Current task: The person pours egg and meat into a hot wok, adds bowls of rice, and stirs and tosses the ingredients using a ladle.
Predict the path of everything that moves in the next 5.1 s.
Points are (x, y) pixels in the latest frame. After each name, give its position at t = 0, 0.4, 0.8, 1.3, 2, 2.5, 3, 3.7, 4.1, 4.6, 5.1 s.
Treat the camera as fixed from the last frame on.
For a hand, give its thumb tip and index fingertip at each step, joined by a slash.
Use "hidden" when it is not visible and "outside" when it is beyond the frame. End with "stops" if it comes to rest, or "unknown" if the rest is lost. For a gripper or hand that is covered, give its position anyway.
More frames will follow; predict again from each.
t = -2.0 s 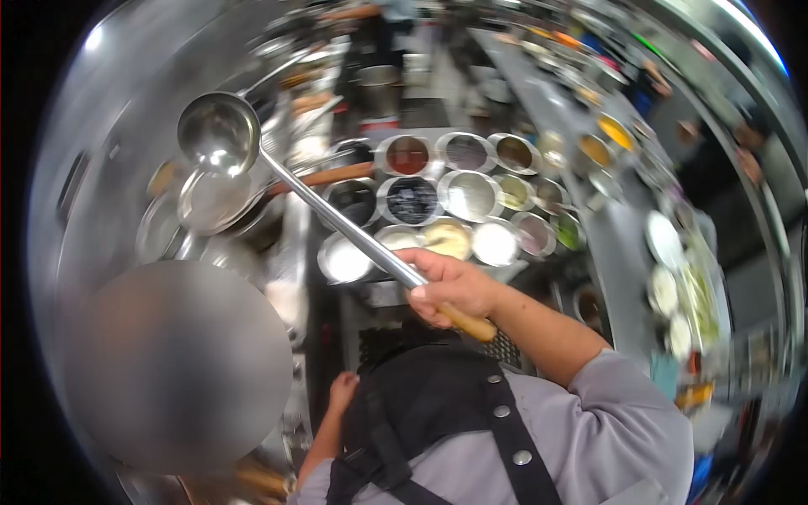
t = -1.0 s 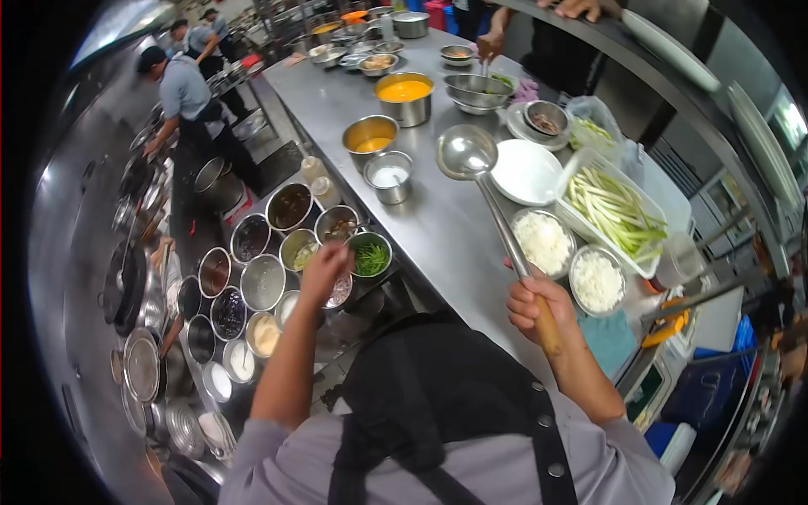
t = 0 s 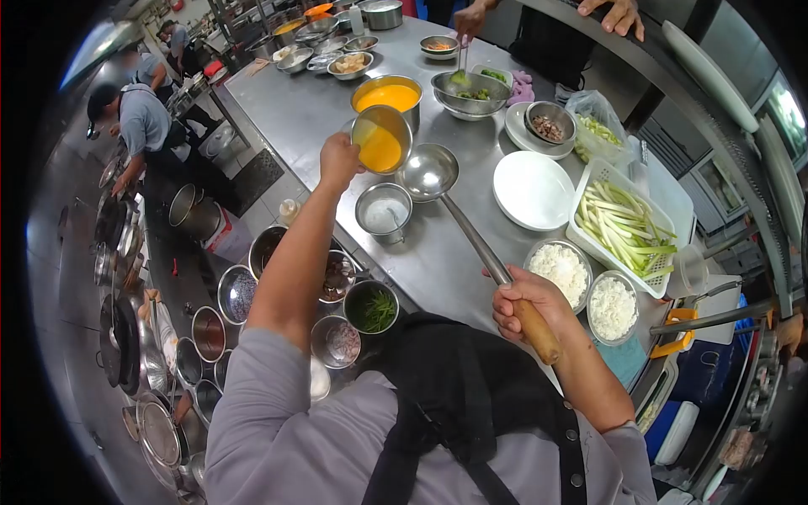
long steel ladle with wooden handle: (473, 235) (468, 228) (477, 229) (479, 231) (481, 232) (482, 232) (483, 233) (509, 249) (574, 254) (648, 243) (635, 244)
small steel pot for beaten egg: (380, 139) (381, 138) (387, 132) (388, 125) (391, 116) (394, 110) (392, 87) (356, 155) stops
small steel bowl for diced meat: (549, 125) (549, 125) (549, 125) (549, 125) (549, 125) (549, 125) (549, 125) (549, 125) (549, 125) (545, 125) (498, 160)
left hand: (355, 144)/(355, 147) (362, 143)/(357, 147) (366, 140)/(362, 145) (368, 136)/(362, 143) (372, 132)/(367, 138) (375, 130)/(370, 137) (375, 115)/(369, 124) (347, 163)/(341, 161) (468, 116)/(467, 115) (531, 122)/(525, 124) (479, 168)/(472, 167)
right hand: (504, 284)/(488, 271) (505, 268)/(486, 258) (515, 268)/(493, 258) (517, 270)/(495, 260) (519, 271)/(495, 260) (520, 271)/(495, 261) (521, 273)/(498, 263) (561, 296)/(529, 282) (638, 316)/(599, 292) (698, 298)/(666, 277) (694, 317)/(660, 287)

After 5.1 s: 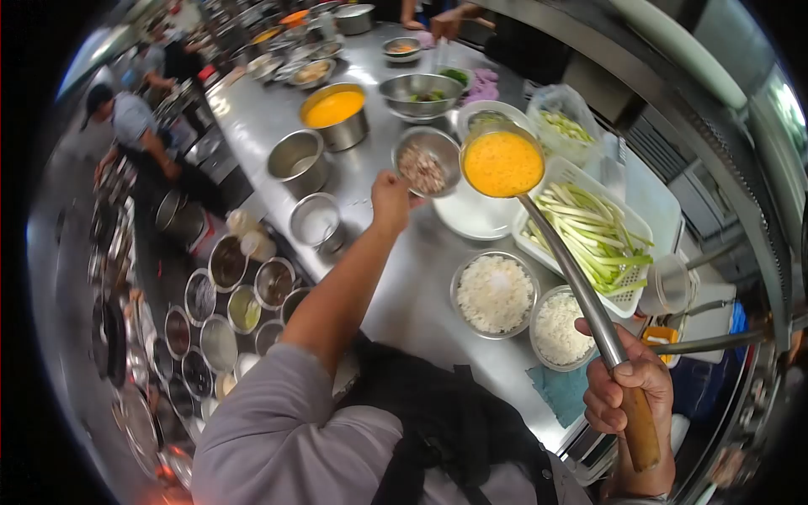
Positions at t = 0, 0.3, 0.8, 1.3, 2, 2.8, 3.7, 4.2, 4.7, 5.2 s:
long steel ladle with wooden handle: (563, 259) (379, 342) outside outside outside outside outside outside outside outside
small steel bowl for diced meat: (427, 163) (316, 262) outside outside outside outside outside outside outside hidden
left hand: (406, 174)/(398, 172) (303, 263)/(297, 263) outside outside outside outside outside outside outside unknown
right hand: (626, 368)/(585, 320) (465, 502)/(417, 430) unknown

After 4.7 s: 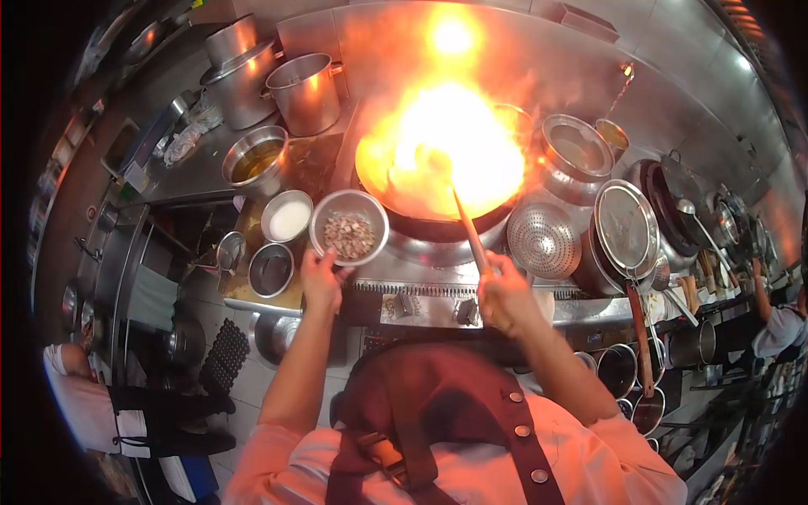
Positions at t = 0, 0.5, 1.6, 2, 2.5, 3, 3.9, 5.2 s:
long steel ladle with wooden handle: (467, 227) (480, 215) (480, 210) (464, 202) (483, 195) (416, 182) (479, 217) (486, 256)
small steel bowl for diced meat: (348, 229) (358, 200) (328, 139) (220, 330) (218, 463) hidden hidden hidden
left hand: (333, 246)/(330, 247) (331, 209)/(331, 218) (310, 160)/(308, 163) (215, 357)/(214, 357) (230, 484)/(232, 485) outside (321, 496)/(313, 484) (452, 243)/(432, 248)
right hand: (479, 269)/(483, 248) (487, 230)/(487, 216) (509, 255)/(505, 238) (500, 252)/(495, 230) (526, 248)/(517, 234) (461, 249)/(453, 246) (488, 257)/(485, 238) (533, 335)/(533, 299)

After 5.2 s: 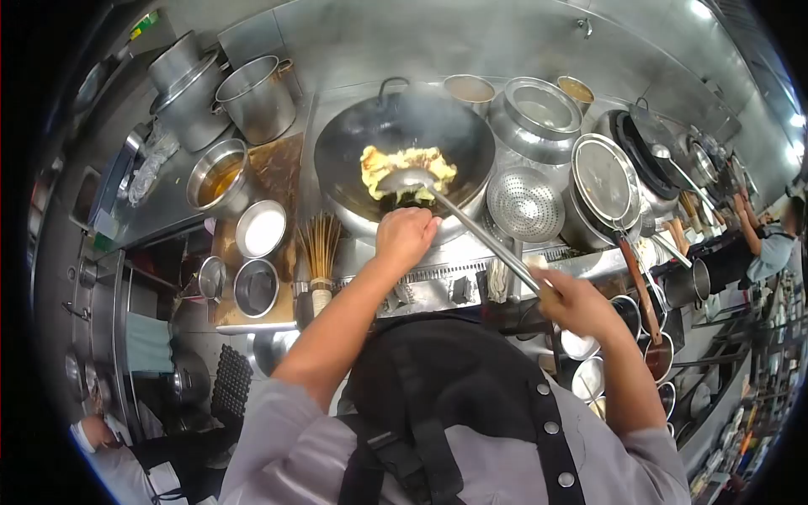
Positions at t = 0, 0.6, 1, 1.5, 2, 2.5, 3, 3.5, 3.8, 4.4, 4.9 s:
long steel ladle with wooden handle: (477, 231) (448, 194) (436, 185) (423, 175) (452, 188) (434, 180) (436, 170) (424, 187) (434, 180) (464, 199) (464, 211)
large black wok: (404, 155) (402, 164) (401, 147) (401, 146) (402, 148) (403, 147) (402, 147) (402, 146) (402, 147) (403, 159) (398, 175)
left hand: (441, 223)/(421, 233) (421, 251)/(402, 259) (414, 201)/(400, 208) (413, 202)/(398, 208) (413, 202)/(400, 208) (413, 202)/(400, 206) (412, 201)/(398, 207) (412, 202)/(399, 208) (414, 201)/(399, 207) (417, 209)/(399, 217) (415, 250)/(396, 258)
right hand: (544, 303)/(536, 267) (503, 277)/(497, 240) (452, 230)/(455, 211) (451, 227)/(450, 211) (486, 237)/(483, 221) (471, 219)/(465, 208) (469, 220)/(466, 206) (454, 236)/(451, 216) (462, 232)/(459, 212) (521, 269)/(515, 233) (534, 298)/(520, 253)

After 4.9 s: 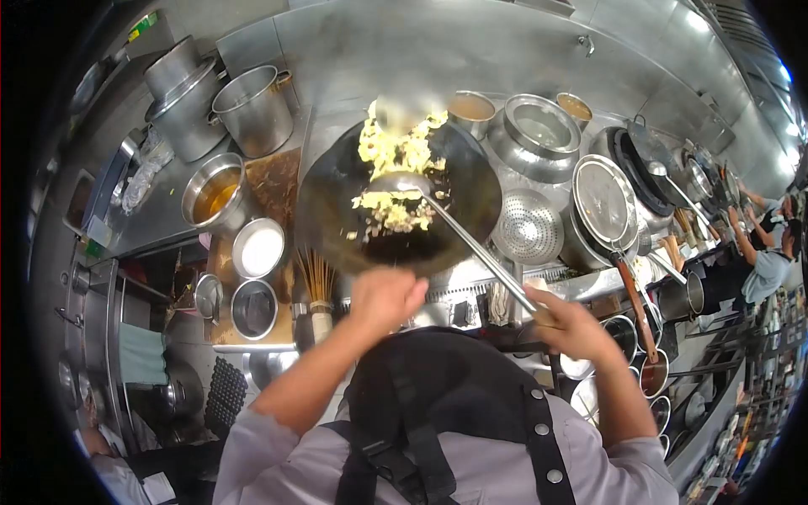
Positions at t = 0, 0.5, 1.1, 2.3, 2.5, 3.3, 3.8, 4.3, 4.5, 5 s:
long steel ladle with wooden handle: (472, 244) (476, 251) (467, 206) (449, 184) (443, 223) (468, 226) (462, 218) (480, 216) (501, 224) (539, 294)
large black wok: (399, 196) (401, 188) (404, 168) (404, 169) (405, 169) (403, 171) (402, 177) (406, 194) (407, 187) (405, 177)
left hand: (423, 283)/(403, 291) (426, 267)/(405, 275) (426, 228)/(409, 236) (426, 228)/(408, 235) (424, 233)/(407, 240) (433, 250)/(414, 257) (437, 266)/(419, 274) (447, 291)/(428, 301) (442, 260)/(422, 268) (426, 245)/(410, 251)
right hand: (539, 329)/(527, 286) (549, 344)/(539, 300) (471, 260)/(476, 236) (458, 223)/(459, 205) (488, 276)/(481, 251) (517, 301)/(513, 268) (506, 286)/(502, 253) (526, 288)/(522, 254) (525, 337)/(532, 303) (523, 366)/(542, 341)

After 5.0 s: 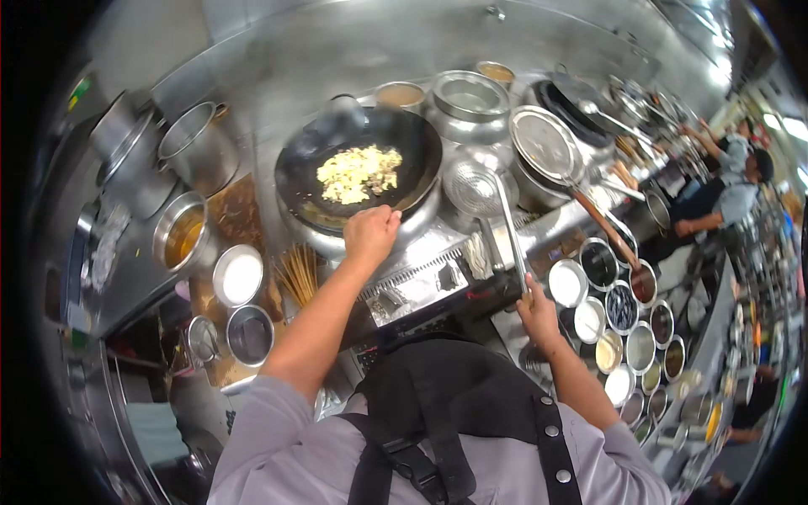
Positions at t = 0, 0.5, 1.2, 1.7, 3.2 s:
long steel ladle with wooden handle: (511, 234) (517, 264) stops
large black wok: (359, 168) (385, 224) (413, 234) stops
steel bowl of white rice: hidden outside outside outside (372, 198)
steel bowl of white rice: hidden hidden outside outside (425, 198)
left hand: (398, 211)/(385, 221) (458, 331)/(441, 336) (601, 466)/(601, 462) outside (355, 229)/(354, 226)
right hand: (519, 301)/(529, 273) (543, 370)/(556, 352) outside outside (443, 220)/(440, 216)

